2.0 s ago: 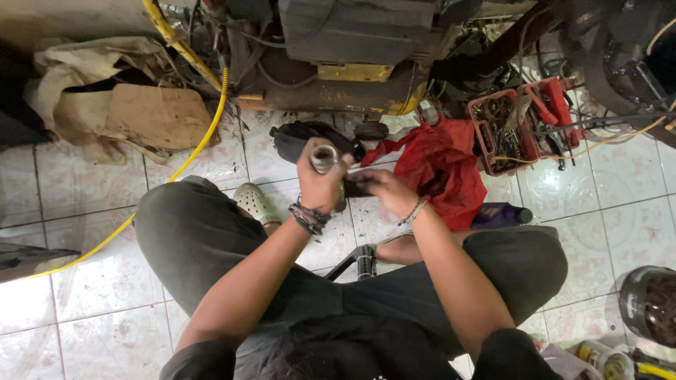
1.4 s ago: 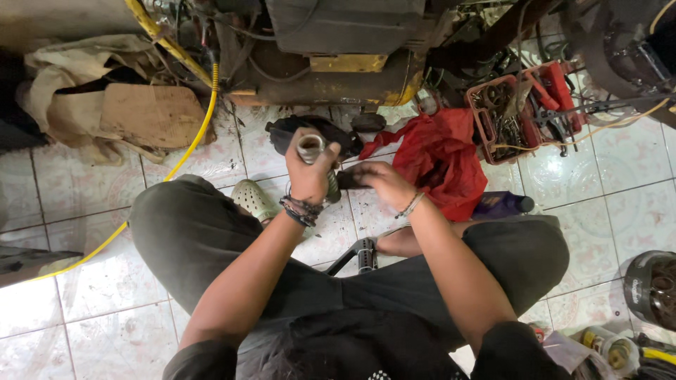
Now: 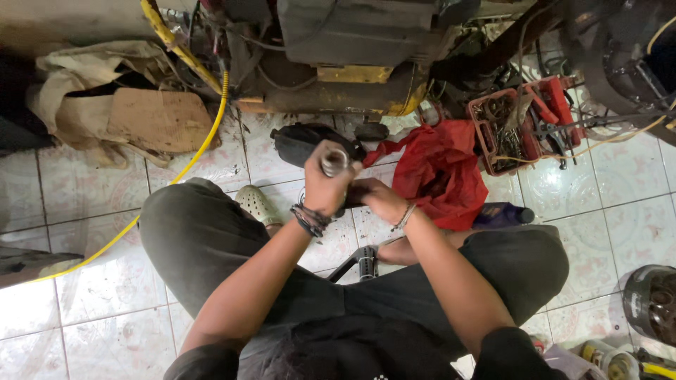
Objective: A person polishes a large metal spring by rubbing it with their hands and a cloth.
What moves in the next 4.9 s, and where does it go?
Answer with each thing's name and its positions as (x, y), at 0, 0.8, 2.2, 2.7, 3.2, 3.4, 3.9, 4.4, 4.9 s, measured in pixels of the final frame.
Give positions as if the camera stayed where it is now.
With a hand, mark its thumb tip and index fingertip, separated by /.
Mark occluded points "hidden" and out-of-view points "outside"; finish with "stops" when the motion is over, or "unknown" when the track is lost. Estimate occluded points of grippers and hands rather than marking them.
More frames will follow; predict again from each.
left hand: (360, 163)/(349, 155) (354, 160)/(341, 157) (338, 146)/(336, 141) (359, 161)/(347, 159) (361, 164)/(350, 164) (360, 163)/(349, 163) (356, 166)/(348, 165) (356, 167)/(349, 164) (353, 161)/(345, 158)
right hand: (345, 202)/(334, 195) (359, 193)/(350, 188) (361, 186)/(352, 179) (353, 198)/(342, 190) (344, 198)/(335, 193) (355, 194)/(346, 187) (359, 193)/(352, 189) (356, 202)/(345, 198) (346, 206)/(333, 196)

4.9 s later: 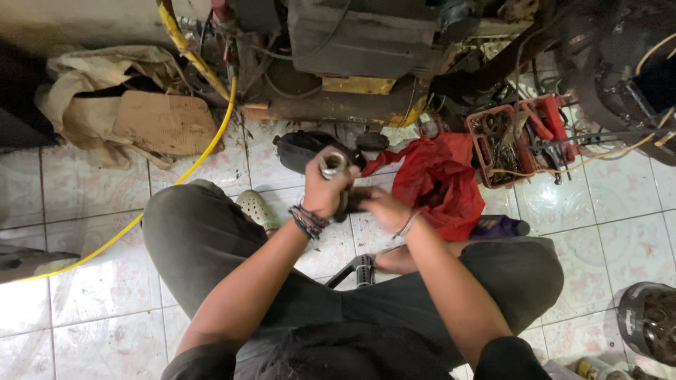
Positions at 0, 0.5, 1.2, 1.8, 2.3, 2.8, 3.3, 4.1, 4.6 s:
left hand: (356, 168)/(348, 166) (355, 167)/(349, 166) (358, 166)/(341, 155) (362, 167)/(347, 159) (352, 168)/(344, 157) (359, 176)/(352, 163) (358, 173)/(352, 159) (351, 165)/(339, 150) (348, 159)/(336, 161)
right hand: (348, 213)/(335, 203) (360, 200)/(351, 196) (356, 200)/(346, 194) (345, 198)/(338, 194) (365, 190)/(359, 185) (355, 199)/(349, 193) (345, 205)/(335, 198) (358, 195)/(349, 189) (354, 199)/(345, 198)

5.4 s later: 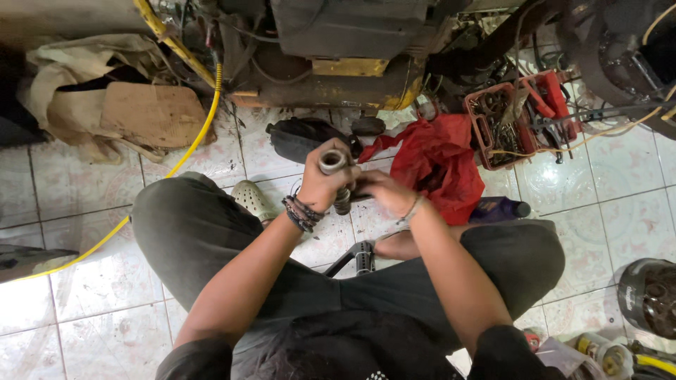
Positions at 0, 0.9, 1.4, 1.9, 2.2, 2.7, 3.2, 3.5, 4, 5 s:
large metal coil spring: (337, 175) (337, 162) (329, 166) (337, 173) (339, 173) (330, 163) (333, 163) (340, 167) (333, 156) (356, 182)
small dark polishing cloth: (358, 190) (360, 184) (356, 183) (359, 188) (362, 191) (352, 187) (357, 182) (357, 184) (361, 172) (374, 199)
left hand: (361, 172)/(354, 165) (355, 145)/(331, 131) (355, 152)/(342, 152) (362, 169)/(352, 163) (363, 167)/(355, 157) (356, 153)/(333, 145) (361, 158)/(347, 154) (363, 164)/(353, 159) (358, 154)/(348, 154) (380, 185)/(374, 161)
right hand: (347, 195)/(340, 183) (354, 188)/(344, 181) (351, 184)/(340, 181) (351, 189)/(341, 183) (355, 188)/(345, 180) (343, 190)/(331, 186) (348, 182)/(335, 176) (350, 175)/(336, 172) (357, 169)/(350, 159) (370, 181)/(360, 172)

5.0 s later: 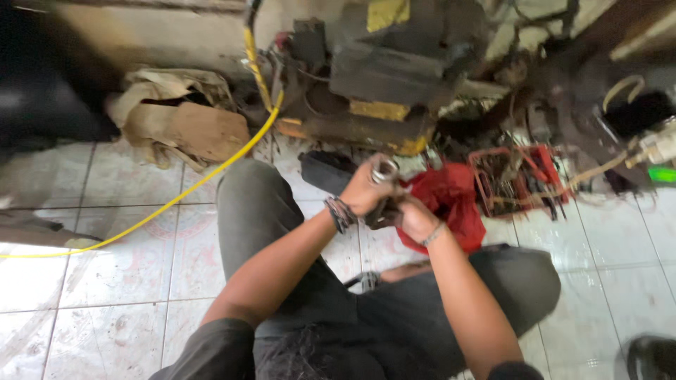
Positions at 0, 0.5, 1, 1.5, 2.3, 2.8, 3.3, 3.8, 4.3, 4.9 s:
large metal coil spring: (380, 187) (375, 161) (375, 174) (380, 183) (381, 181) (363, 168) (374, 173) (375, 175) (378, 168) (371, 171)
small dark polishing cloth: (390, 214) (387, 194) (387, 201) (392, 204) (389, 210) (381, 194) (388, 198) (384, 206) (386, 197) (385, 196)
left hand: (401, 190)/(396, 171) (406, 156)/(387, 151) (396, 172)/(389, 164) (400, 185)/(395, 177) (406, 190)/(402, 178) (387, 159)/(374, 156) (396, 172)/(388, 164) (397, 177)/(392, 168) (398, 160)/(383, 146) (391, 167)/(384, 160)
right hand: (388, 197)/(380, 191) (391, 189)/(384, 177) (383, 192)/(373, 185) (387, 203)/(378, 195) (379, 199)/(372, 197) (382, 198)/(371, 191) (385, 193)/(378, 185) (380, 204)/(374, 194) (382, 192)/(372, 186) (393, 195)/(381, 189)

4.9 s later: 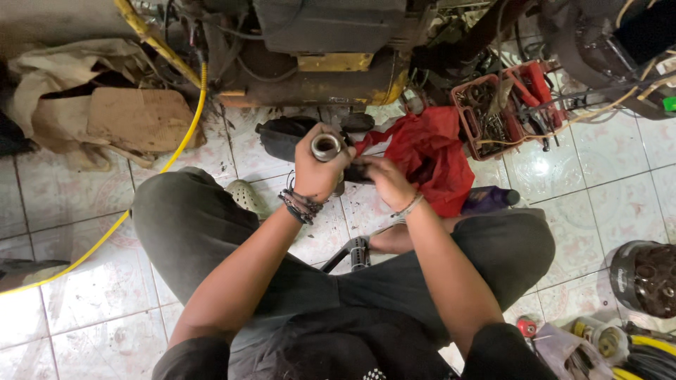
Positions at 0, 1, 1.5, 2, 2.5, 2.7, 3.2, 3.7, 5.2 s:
large metal coil spring: (330, 158) (338, 171) (318, 154) (338, 165) (325, 160) (316, 164) (317, 163) (323, 160) (337, 182)
small dark polishing cloth: (356, 172) (359, 188) (351, 169) (361, 177) (358, 170) (368, 162) (374, 148) (348, 159) (351, 136)
left hand: (354, 149)/(343, 143) (361, 167)/(356, 155) (341, 136)/(326, 135) (364, 161)/(354, 151) (352, 156)/(341, 147) (331, 145)/(320, 138) (311, 130)/(304, 131) (340, 141)/(328, 135) (320, 122)/(316, 136)
right hand: (364, 170)/(350, 165) (351, 181)/(347, 172) (355, 174)/(344, 172) (362, 177)/(352, 164) (362, 171)/(353, 167) (367, 162)/(364, 160) (376, 148)/(372, 156) (344, 172)/(347, 171) (343, 147)/(350, 151)

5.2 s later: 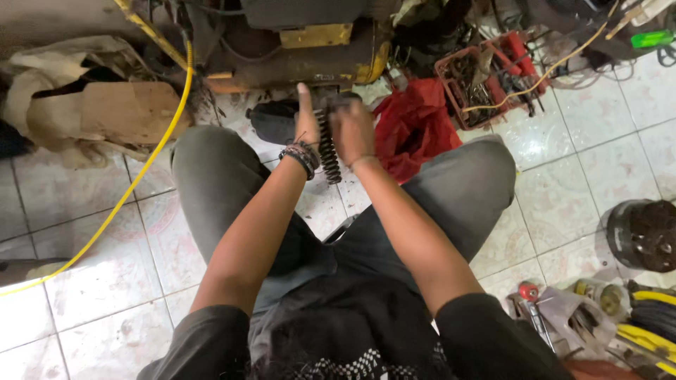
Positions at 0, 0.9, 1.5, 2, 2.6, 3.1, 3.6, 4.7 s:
large metal coil spring: (327, 146) (340, 134) (332, 145) (330, 146) (333, 147) (327, 143) (328, 134) (308, 113)
small dark polishing cloth: (338, 103) (354, 100) (365, 131) (346, 110) (366, 126) (339, 114) (339, 124) (331, 152)
left hand: (305, 81)/(304, 106) (325, 75)/(328, 102) (316, 73)/(318, 99) (320, 103)/(321, 109) (320, 99)/(319, 115) (312, 95)/(307, 111) (307, 88)/(301, 105) (260, 103)/(276, 117)
right hand: (331, 114)/(339, 119) (362, 112)/(363, 113) (363, 134)/(366, 134) (342, 117)/(345, 125) (365, 122)/(368, 134) (338, 117)/(339, 122) (336, 126)/(342, 127) (334, 146)/(330, 158)

